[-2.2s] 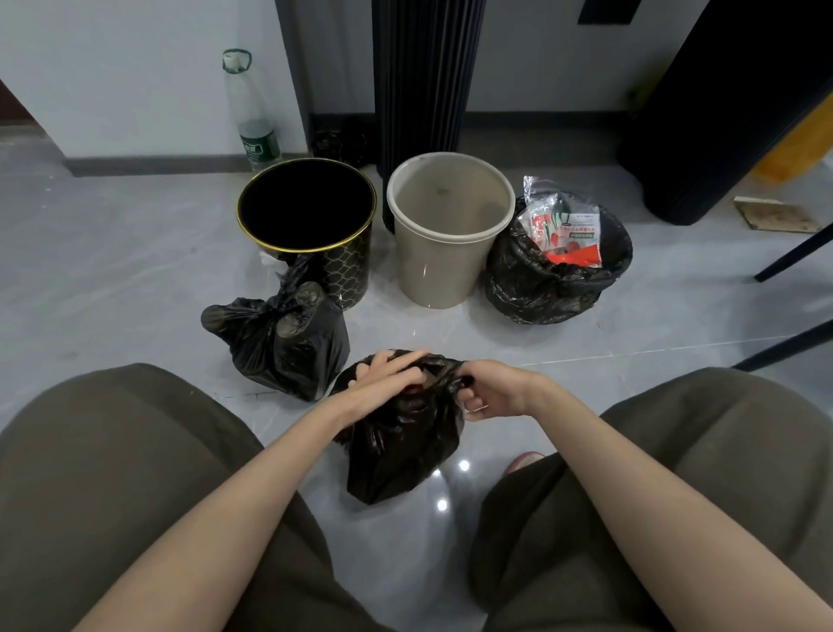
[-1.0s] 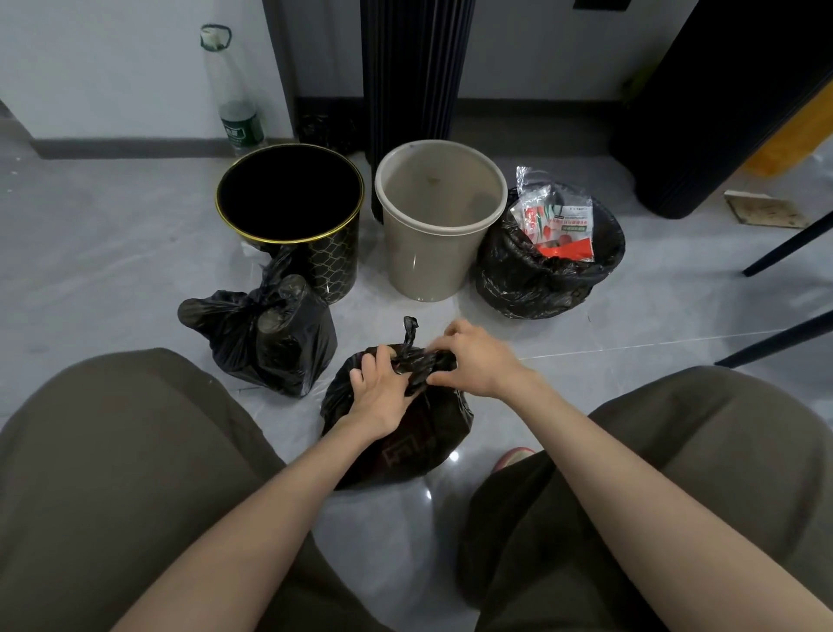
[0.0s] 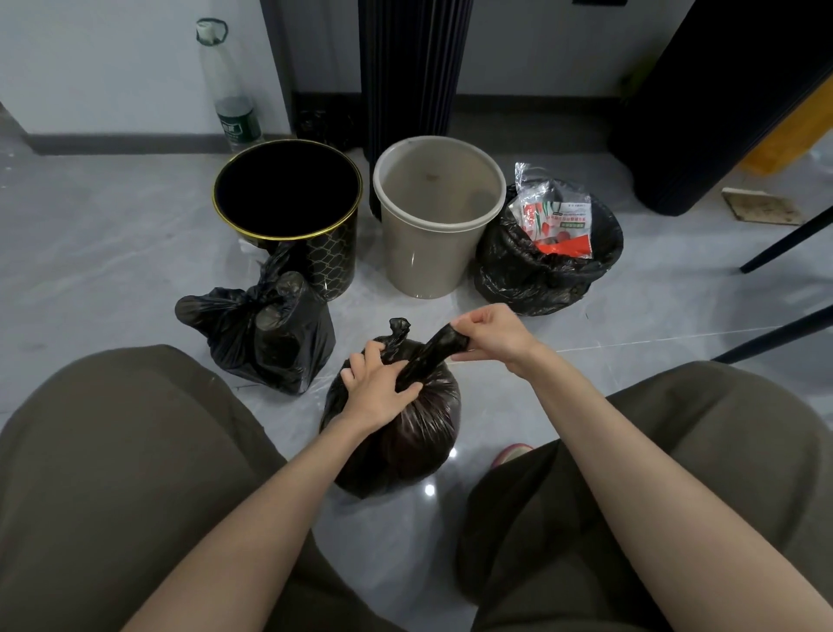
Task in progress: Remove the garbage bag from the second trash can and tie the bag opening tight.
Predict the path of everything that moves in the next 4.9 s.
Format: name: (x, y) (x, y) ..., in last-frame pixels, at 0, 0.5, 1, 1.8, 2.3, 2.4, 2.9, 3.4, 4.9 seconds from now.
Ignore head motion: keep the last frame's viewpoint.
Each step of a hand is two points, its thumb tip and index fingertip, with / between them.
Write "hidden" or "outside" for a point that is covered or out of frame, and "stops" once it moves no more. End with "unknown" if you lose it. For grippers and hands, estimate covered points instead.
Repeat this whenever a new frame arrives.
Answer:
filled glossy black garbage bag: (394, 417) (379, 421) (380, 413) (376, 418) (377, 418) (379, 419) (379, 422) (380, 422) (417, 432)
left hand: (421, 379)/(414, 376) (398, 383)/(401, 378) (404, 375)/(404, 369) (401, 384)/(406, 374) (422, 403)/(402, 391) (417, 396)/(403, 390) (403, 395)/(396, 394) (400, 389)/(397, 380) (393, 361)/(388, 343)
right hand: (452, 324)/(448, 342) (446, 364)/(425, 336) (420, 367)/(400, 377) (414, 358)/(405, 367) (428, 363)/(442, 393) (424, 368)/(440, 394) (432, 370)/(421, 359) (406, 382)/(402, 375) (422, 364)/(416, 373)

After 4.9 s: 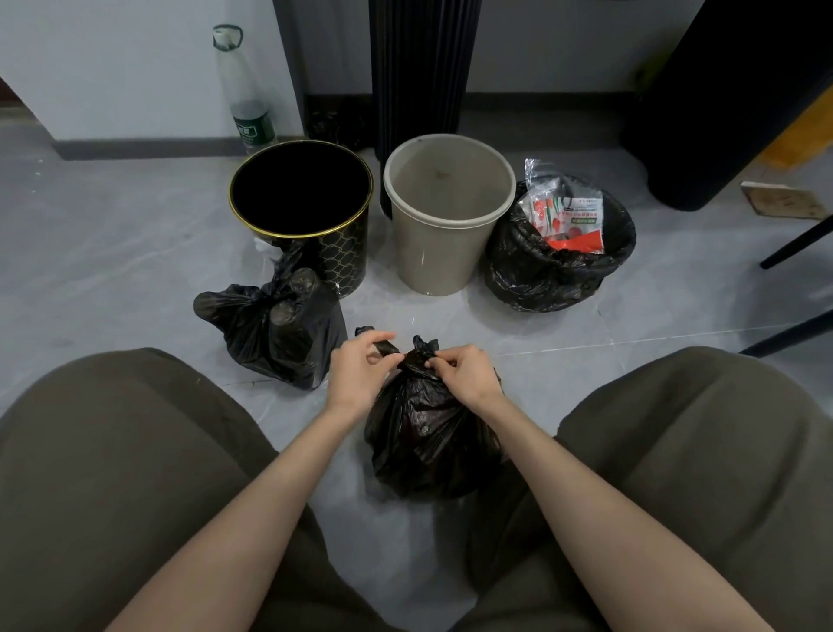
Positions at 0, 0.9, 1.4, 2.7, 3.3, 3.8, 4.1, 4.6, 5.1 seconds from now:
filled glossy black garbage bag: (427, 425) (434, 424) (433, 419) (426, 413) (429, 416) (439, 412) (448, 406) (434, 389) (428, 392)
left hand: (403, 354)/(398, 337) (427, 339)/(422, 347) (414, 369)/(407, 358) (426, 390)/(418, 384) (411, 386)/(416, 362) (422, 384)/(409, 403) (452, 403)/(436, 420) (417, 342)/(424, 331) (424, 336)/(424, 338)
right hand: (431, 358)/(425, 367) (407, 379)/(422, 392) (425, 349)/(420, 372) (425, 363)/(434, 365) (432, 383)/(433, 374) (462, 358)/(451, 359) (481, 370)/(468, 357) (478, 372)/(460, 369) (463, 367)/(450, 368)

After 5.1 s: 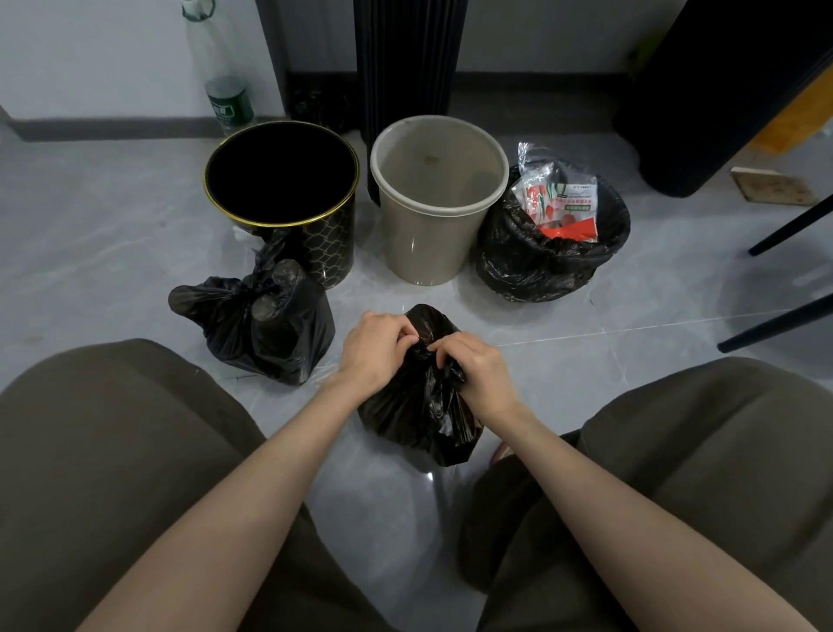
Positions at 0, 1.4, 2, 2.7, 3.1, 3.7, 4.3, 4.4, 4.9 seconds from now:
filled glossy black garbage bag: (420, 390) (412, 388) (409, 396) (410, 390) (405, 390) (402, 392) stops
left hand: (415, 331)/(415, 332) (389, 337)/(394, 353) (353, 351)/(362, 352) (414, 347)/(414, 353) (413, 368)/(415, 368) (413, 372)/(418, 373) stops
right hand: (457, 362)/(442, 364) (424, 356)/(423, 355) (461, 364)/(448, 371) (452, 333)/(436, 331) (445, 334)/(424, 331) (435, 331)/(420, 323) (422, 361)/(424, 388) (425, 359)/(431, 382) (425, 361)/(424, 384)

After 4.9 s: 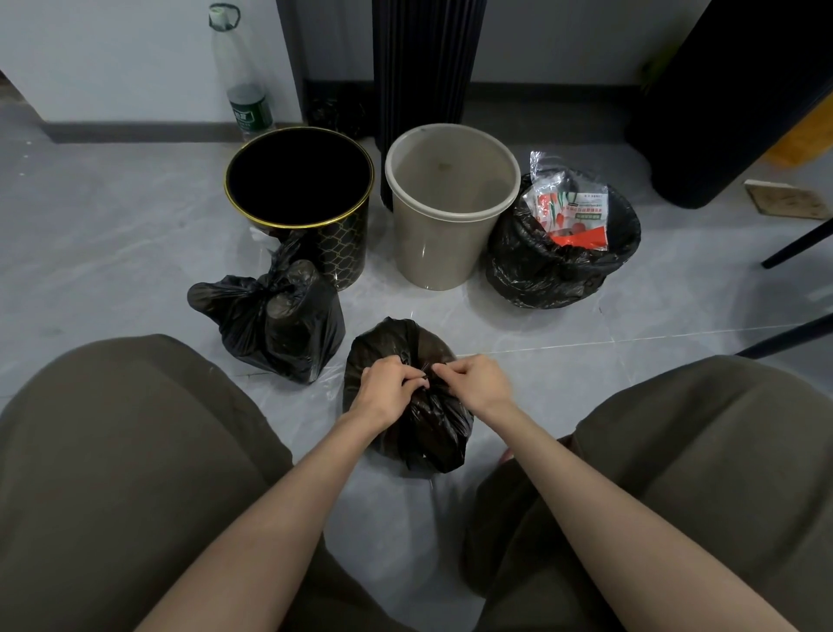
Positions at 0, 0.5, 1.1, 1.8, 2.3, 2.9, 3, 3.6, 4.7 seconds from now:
left hand: (424, 374)/(431, 375) (423, 374)/(430, 374) (417, 372)/(424, 374) (441, 353)/(447, 358) (416, 347)/(428, 345) (399, 361)/(397, 350) (385, 372)/(392, 361) (394, 371)/(387, 381) (394, 369)/(396, 385)
right hand: (434, 362)/(433, 385) (429, 348)/(423, 358) (435, 341)/(434, 372) (464, 327)/(450, 330) (415, 369)/(412, 364) (429, 355)/(424, 360) (432, 351)/(428, 355) (424, 360)/(425, 364) (421, 360)/(421, 366)

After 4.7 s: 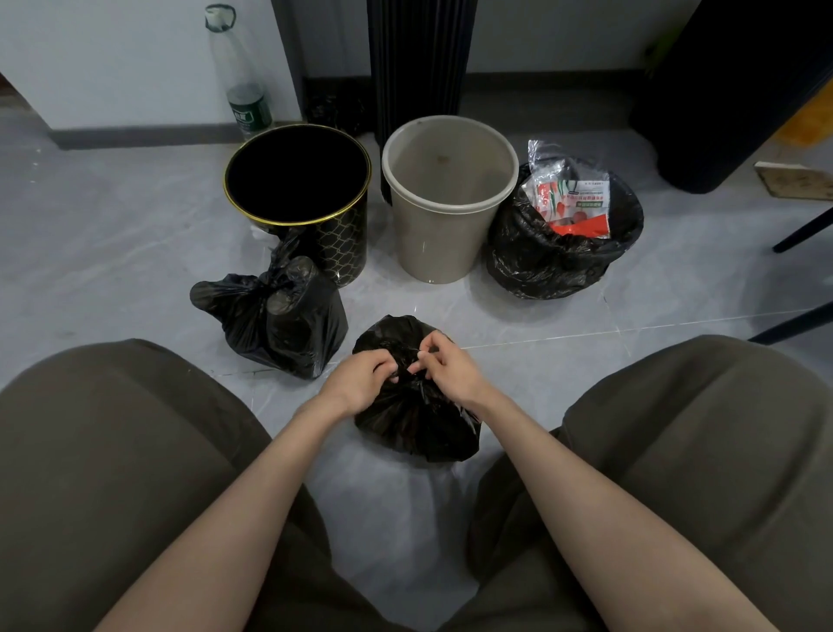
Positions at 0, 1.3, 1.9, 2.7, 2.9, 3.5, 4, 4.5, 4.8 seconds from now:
left hand: (392, 362)/(395, 378) (414, 378)/(407, 380) (390, 340)/(410, 325) (405, 405)/(403, 405) (424, 379)/(410, 410) (417, 358)/(423, 351) (407, 355)/(410, 353) (392, 357)/(398, 360) (401, 368)/(401, 363)
right hand: (419, 353)/(419, 358) (426, 366)/(428, 364) (434, 388)/(421, 384) (452, 356)/(441, 350) (449, 355)/(434, 351) (430, 359)/(428, 355) (427, 361)/(426, 351) (446, 358)/(444, 357) (451, 349)/(449, 347)

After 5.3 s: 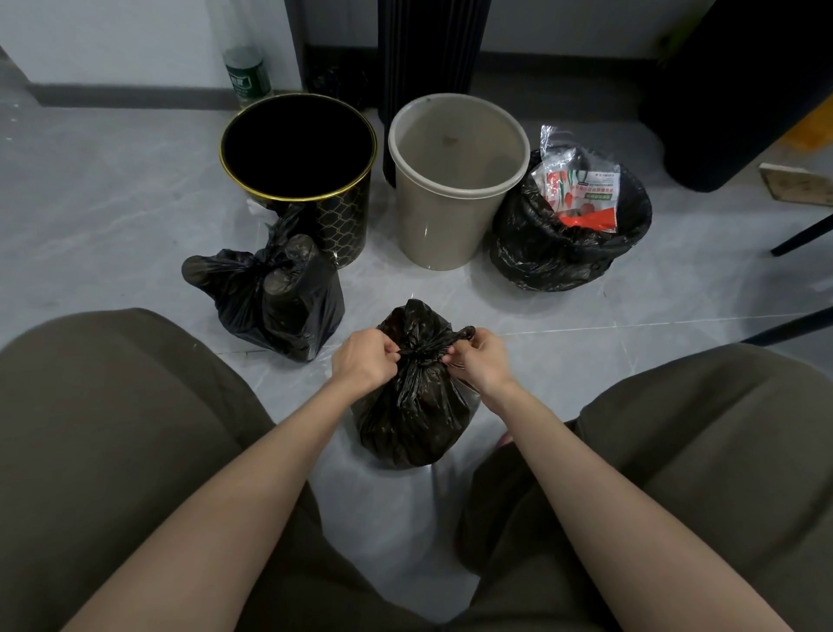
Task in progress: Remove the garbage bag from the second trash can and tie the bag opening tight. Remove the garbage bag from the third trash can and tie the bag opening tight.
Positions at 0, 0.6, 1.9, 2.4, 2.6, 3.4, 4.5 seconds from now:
filled glossy black garbage bag: (415, 388) (410, 388) (390, 277) (402, 280) stops
black-lined trash can with red and white wrapper: (569, 218) (569, 218) (569, 218) (571, 213) (572, 217) (561, 288) (535, 313)
left hand: (394, 350)/(398, 348) (412, 375)/(383, 342) (381, 292)/(357, 256) (435, 239)/(426, 204) (453, 231)/(452, 200) (486, 291)/(477, 276) (478, 323)/(474, 316)
right hand: (459, 344)/(456, 342) (416, 389)/(448, 351) (413, 284)/(422, 249) (537, 242)/(547, 212) (553, 248)/(565, 212) (526, 304)/(537, 303) (517, 376)/(497, 345)

